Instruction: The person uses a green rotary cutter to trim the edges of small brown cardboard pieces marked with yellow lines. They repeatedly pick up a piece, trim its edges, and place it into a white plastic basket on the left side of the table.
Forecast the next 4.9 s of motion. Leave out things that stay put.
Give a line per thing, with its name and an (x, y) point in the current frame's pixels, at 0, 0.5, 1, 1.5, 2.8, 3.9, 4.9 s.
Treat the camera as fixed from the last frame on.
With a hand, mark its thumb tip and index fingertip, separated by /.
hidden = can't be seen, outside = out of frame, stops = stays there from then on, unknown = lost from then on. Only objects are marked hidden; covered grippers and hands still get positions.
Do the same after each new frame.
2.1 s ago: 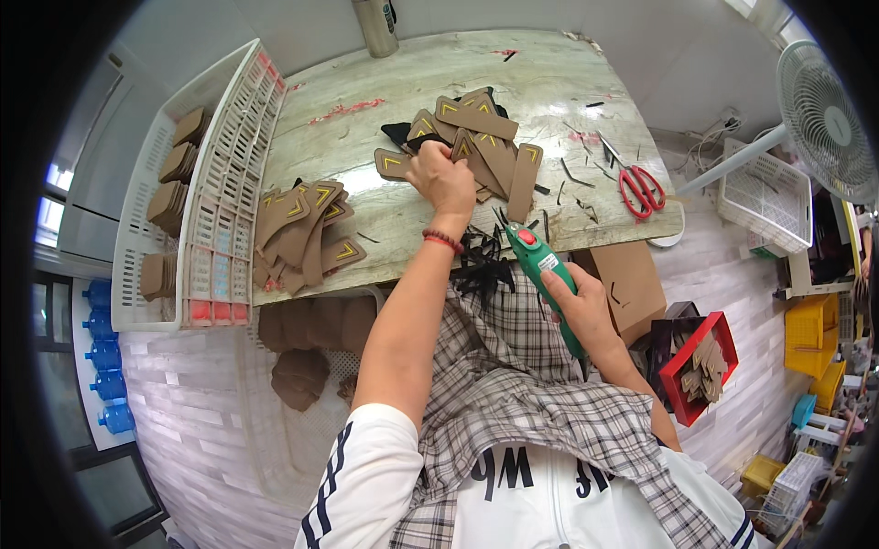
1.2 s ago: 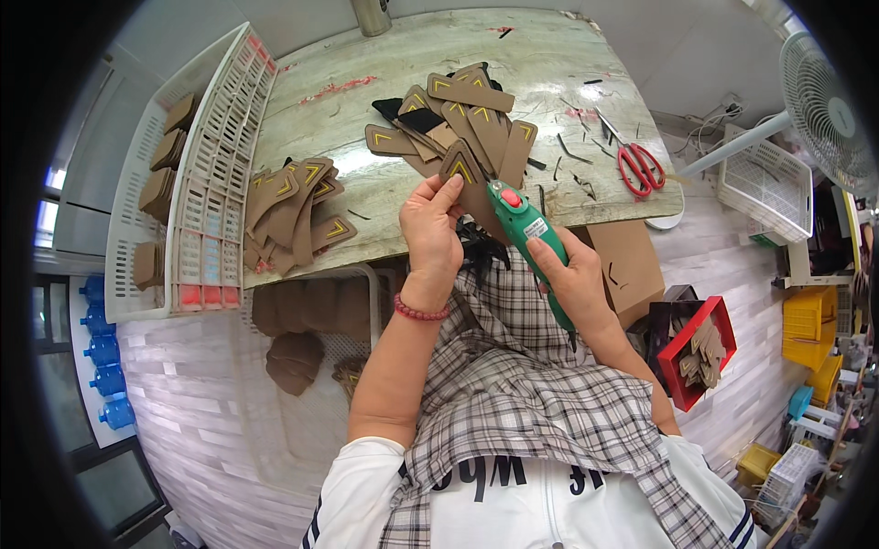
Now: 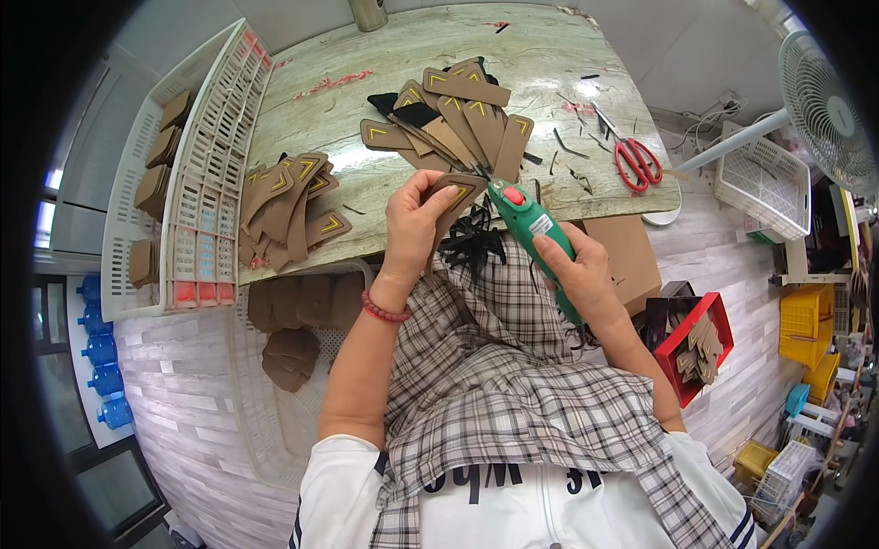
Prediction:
green electric cutter: (532, 228) (530, 243) (526, 244) (500, 235) (519, 226) (522, 246) (532, 244)
brown strip with yellow chevron: (453, 203) (441, 207) (440, 216) (340, 197) (286, 204) stops
brown strip with yellow chevron: (467, 86) (467, 86) (467, 86) (467, 86) (427, 130) (464, 208) (450, 231)
left hand: (452, 186)/(456, 182) (446, 199)/(446, 193) (455, 208)/(455, 206) (354, 192)/(354, 190) (409, 155)/(410, 149) (444, 195)/(448, 192) (442, 206)/(446, 197)
right hand: (537, 240)/(536, 236) (538, 257)/(542, 257) (534, 257)/(537, 258) (505, 251)/(507, 245) (523, 240)/(526, 237) (525, 261)/(525, 256) (537, 259)/(536, 257)

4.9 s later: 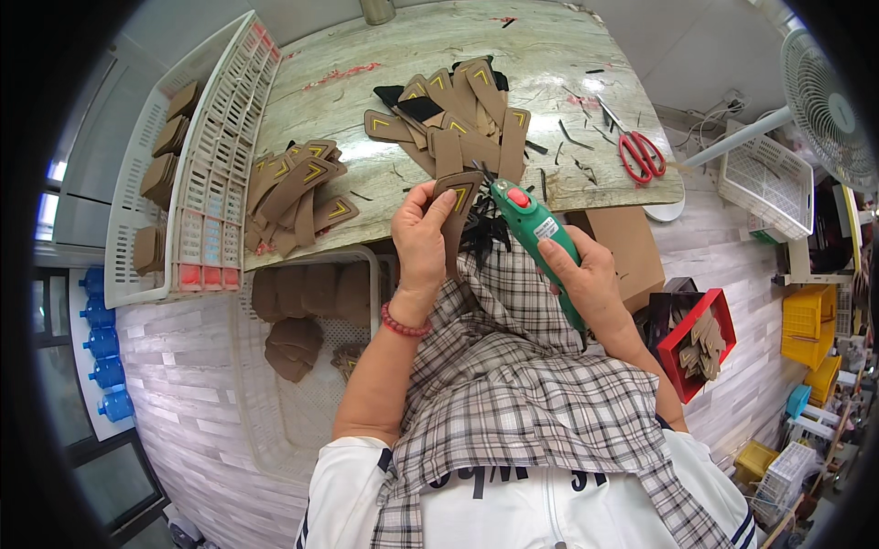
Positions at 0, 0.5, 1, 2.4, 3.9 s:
brown strip with yellow chevron: (457, 214) (452, 211) (440, 212) (307, 184) (307, 184)
brown strip with yellow chevron: (448, 156) (448, 156) (448, 156) (448, 156) (478, 194)
left hand: (449, 192)/(453, 182) (446, 192)/(450, 185) (439, 196)/(445, 195) (421, 188)/(453, 171) (461, 179)/(460, 178)

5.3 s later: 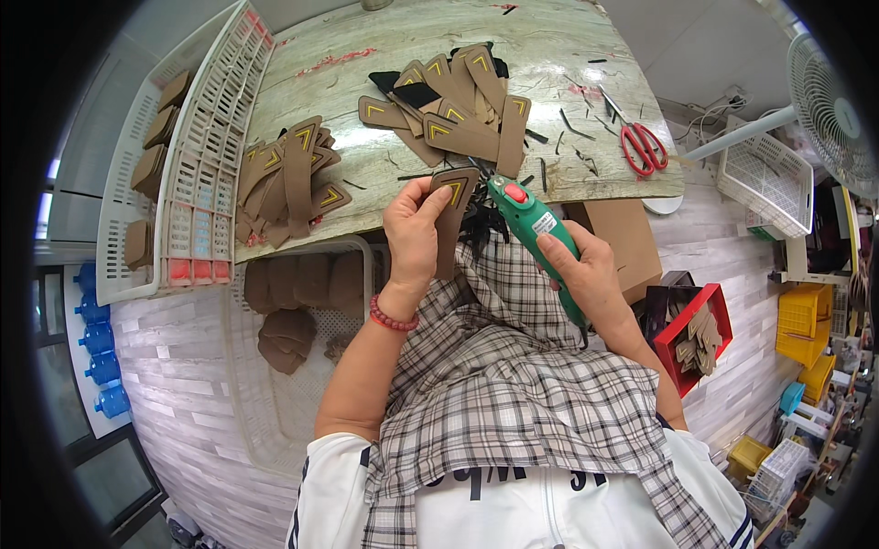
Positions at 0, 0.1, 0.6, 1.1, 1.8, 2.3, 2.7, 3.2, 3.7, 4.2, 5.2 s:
green electric cutter: (536, 225) (536, 227) (536, 231) (533, 244) (512, 233) (528, 232) (532, 242) (526, 240) (517, 231) (525, 235) (529, 236)
brown strip with yellow chevron: (450, 213) (449, 213) (446, 204) (438, 207) (437, 230) (433, 173) (428, 173) (420, 170) (429, 180) (279, 156) (258, 136)
left hand: (446, 187)/(451, 182) (444, 188)/(448, 183) (442, 187)/(447, 185) (435, 199)/(434, 198) (451, 215)/(450, 215) (407, 209)/(409, 196) (445, 191)/(447, 181) (448, 186)/(448, 177) (458, 201)/(460, 195) (320, 187)/(317, 183) (240, 154)/(246, 125)
right hand: (540, 239)/(539, 240) (540, 241)/(539, 242) (542, 243)/(539, 245) (541, 259)/(544, 260) (519, 250)/(521, 240) (532, 246)/(531, 245) (535, 254)/(537, 251) (530, 256)/(534, 251) (521, 247)/(524, 244) (530, 250)/(532, 248) (532, 246)/(532, 244)

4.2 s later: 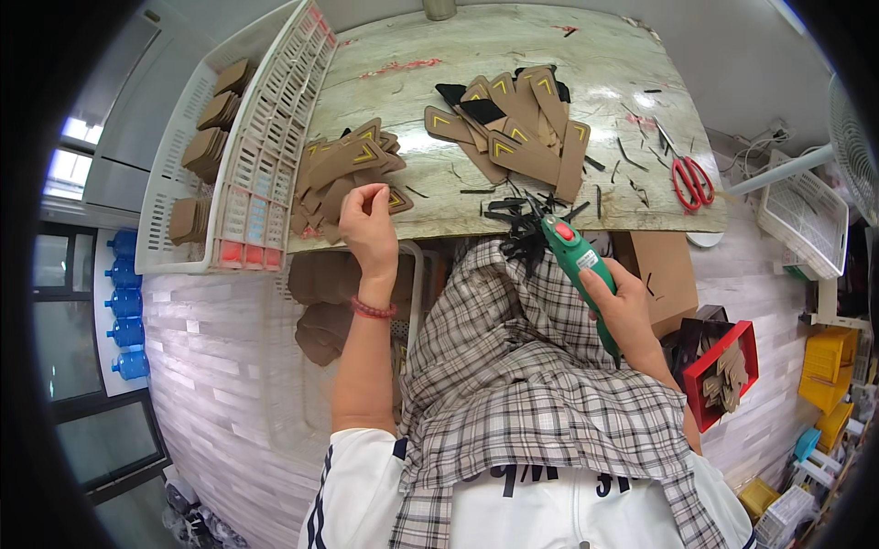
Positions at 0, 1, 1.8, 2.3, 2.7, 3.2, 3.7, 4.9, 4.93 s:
green electric cutter: (578, 259) (582, 260) (581, 262) (586, 265) (578, 267) (583, 276) (579, 282) (577, 272) (578, 271)
brown strip with yellow chevron: (367, 177) (367, 177) (367, 177) (365, 194) (409, 171) (505, 206) (490, 203) (409, 185) (390, 179)
brown strip with yellow chevron: (345, 155) (323, 132) (317, 162) stops
left hand: (383, 190)/(380, 186) (304, 148)/(312, 120) (383, 167)/(389, 131) (384, 157)/(390, 151) (367, 212)/(362, 199) (509, 226)/(512, 213) (507, 217)/(510, 212) (438, 194)/(431, 190) (416, 182)/(411, 180)
right hand: (583, 274)/(583, 272) (584, 271)/(584, 268) (584, 278)/(584, 273) (588, 280)/(589, 277) (580, 281)/(582, 275) (585, 295)/(590, 285) (579, 302)/(586, 290) (577, 289)/(581, 281) (578, 288)/(581, 281)

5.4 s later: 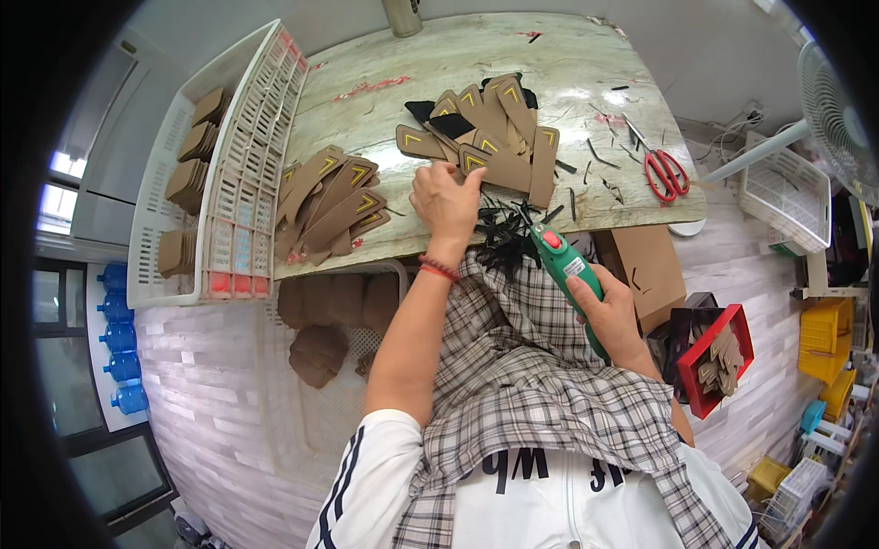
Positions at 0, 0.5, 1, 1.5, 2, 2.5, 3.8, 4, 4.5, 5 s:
green electric cutter: (567, 268) (572, 254) (555, 248) (564, 246) (569, 244) (569, 253) (554, 266) (547, 253) (552, 263) (538, 271)
brown strip with yellow chevron: (496, 167) (485, 167) (490, 197) (514, 213) (512, 234) (485, 232) (473, 240) (477, 252) (421, 236) (440, 215)
left hand: (475, 173)/(450, 174) (465, 162)/(455, 160) (466, 179)/(469, 175) (499, 195)/(501, 193) (502, 211)/(506, 206) (487, 210)/(490, 205) (490, 240)/(489, 238) (492, 233)/(495, 228) (443, 243)/(443, 240) (465, 228)/(469, 230)
right hand: (570, 282)/(571, 277) (574, 271)/(576, 265) (556, 267)/(561, 254) (564, 264)/(566, 256) (571, 262)/(570, 256) (572, 269)/(570, 268) (559, 283)/(563, 276) (556, 270)/(557, 260) (554, 280)/(557, 273) (542, 292)/(550, 279)

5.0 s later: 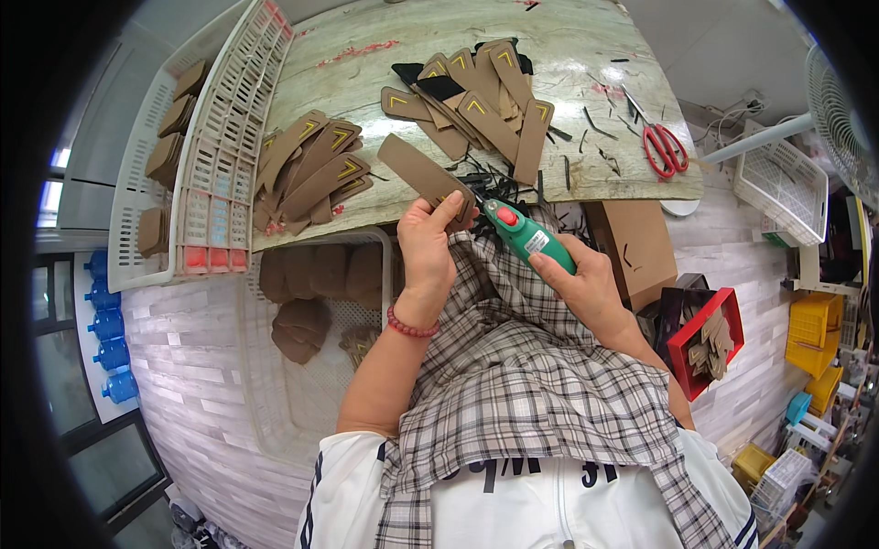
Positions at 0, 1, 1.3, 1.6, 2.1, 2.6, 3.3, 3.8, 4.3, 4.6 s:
green electric cutter: (530, 240) (542, 230) (556, 229) (569, 224) (543, 199) (549, 201) (553, 206) (551, 217) (551, 231) (545, 235)
brown strip with yellow chevron: (426, 177) (328, 143) (289, 143) stops
brown strip with yellow chevron: (489, 124) (489, 124) (489, 124) (497, 122) (473, 132) (502, 161) (489, 186) (464, 188) (442, 193) (443, 199)
left hand: (453, 192)/(457, 195) (363, 148)/(357, 153) (439, 121)/(419, 113) (488, 123)/(467, 102) (442, 122)/(446, 121) (479, 153)/(482, 153) (475, 165)/(480, 166) (461, 166)/(465, 164) (453, 179)/(452, 181) (459, 190)/(457, 190)
right hand: (534, 262)/(542, 249) (545, 245)/(547, 240) (561, 241)/(561, 239) (570, 236)/(569, 235) (547, 217)/(552, 209) (551, 218)/(554, 214) (556, 223)/(557, 215) (553, 233)/(554, 225) (553, 251)/(554, 235) (550, 254)/(553, 236)

